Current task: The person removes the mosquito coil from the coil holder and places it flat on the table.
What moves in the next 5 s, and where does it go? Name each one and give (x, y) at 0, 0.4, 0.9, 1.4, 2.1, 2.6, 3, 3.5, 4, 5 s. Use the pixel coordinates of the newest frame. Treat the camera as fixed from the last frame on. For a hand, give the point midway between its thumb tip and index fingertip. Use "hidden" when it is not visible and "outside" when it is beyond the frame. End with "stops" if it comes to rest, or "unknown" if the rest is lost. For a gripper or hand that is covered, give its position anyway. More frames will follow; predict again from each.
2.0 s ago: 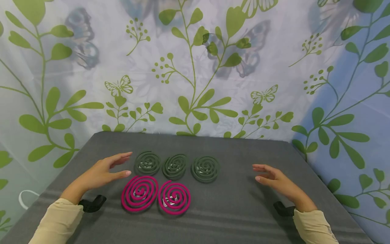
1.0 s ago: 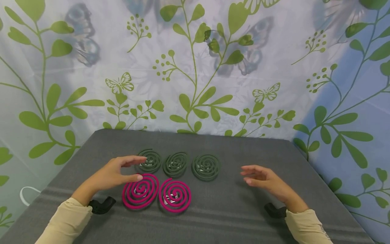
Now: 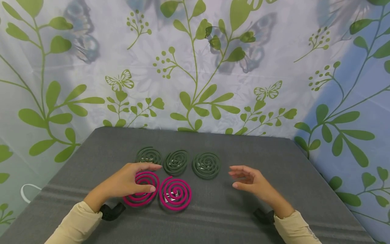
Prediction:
pink spiral mosquito coil: (175, 193) (175, 193) (175, 193) (175, 193) (175, 193) (175, 193) (176, 192) (175, 192) (176, 191) (180, 185)
left hand: (161, 179) (165, 182) (168, 185) (169, 187) (168, 188) (169, 189) (169, 190) (170, 190) (169, 189) (171, 181)
right hand: (234, 177) (227, 181) (220, 185) (210, 186) (199, 190) (192, 192) (190, 194) (189, 194) (189, 193) (193, 185)

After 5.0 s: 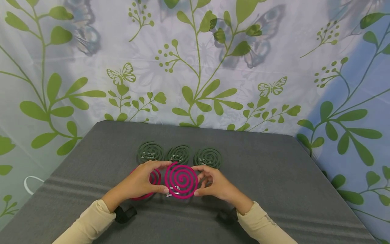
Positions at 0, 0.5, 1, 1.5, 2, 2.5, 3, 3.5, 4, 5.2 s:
pink spiral mosquito coil: (182, 181) (188, 180) (195, 181) (203, 179) (214, 177) (224, 173) (231, 169) (239, 166) (243, 164) (245, 161)
left hand: (173, 178) (179, 177) (185, 178) (193, 177) (204, 175) (214, 172) (222, 170) (230, 167) (236, 164) (240, 162)
right hand: (195, 181) (201, 179) (207, 179) (216, 178) (226, 176) (235, 172) (241, 168) (249, 166) (254, 165) (259, 164)

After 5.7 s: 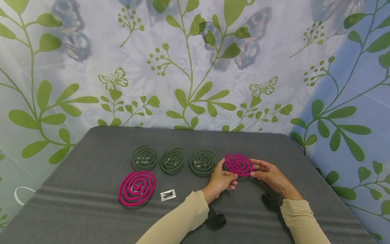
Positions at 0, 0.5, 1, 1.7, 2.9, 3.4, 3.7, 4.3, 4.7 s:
left hand: (234, 167) (233, 170) (233, 171) (233, 172) (248, 177) (244, 172) (242, 169) (231, 167) (219, 168)
right hand: (253, 167) (253, 168) (253, 170) (252, 170) (254, 163) (255, 161) (252, 160) (244, 159) (238, 160)

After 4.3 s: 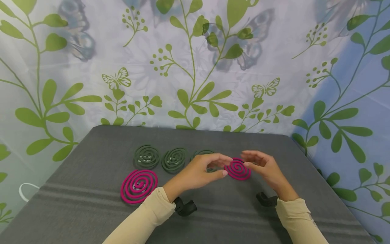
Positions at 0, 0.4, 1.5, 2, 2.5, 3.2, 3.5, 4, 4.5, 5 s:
left hand: (233, 167) (222, 169) (192, 179) (175, 179) (161, 175) (138, 167) (132, 165) (128, 168) (126, 173) (126, 179)
right hand: (246, 159) (240, 161) (217, 177) (210, 180) (200, 181) (190, 180) (187, 179) (178, 181) (171, 180) (166, 179)

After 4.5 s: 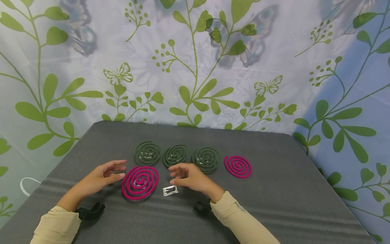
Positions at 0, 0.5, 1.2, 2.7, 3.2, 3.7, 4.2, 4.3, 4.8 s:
pink spiral mosquito coil: (141, 182) (141, 182) (141, 182) (141, 180) (141, 175) (144, 172) (154, 171) (157, 171) (172, 170)
left hand: (127, 169) (127, 175) (127, 182) (128, 180) (130, 175) (132, 172) (142, 169) (144, 169) (159, 169)
right hand: (172, 177) (167, 176) (159, 181) (158, 178) (158, 173) (162, 171) (173, 169) (176, 169) (191, 169)

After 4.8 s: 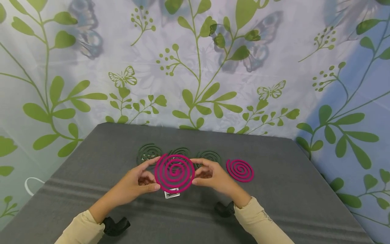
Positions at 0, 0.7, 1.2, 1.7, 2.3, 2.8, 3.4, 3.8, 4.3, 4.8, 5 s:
pink spiral mosquito coil: (175, 173) (193, 173) (205, 173) (218, 172) (229, 169) (240, 166) (254, 164) (260, 165) (265, 167) (268, 167) (269, 168)
left hand: (162, 172) (181, 171) (193, 173) (207, 172) (219, 168) (231, 165) (244, 165) (251, 166) (256, 167) (259, 167) (261, 167)
right hand: (193, 172) (211, 171) (222, 172) (236, 169) (246, 167) (255, 164) (268, 163) (275, 164) (279, 167) (280, 169) (282, 170)

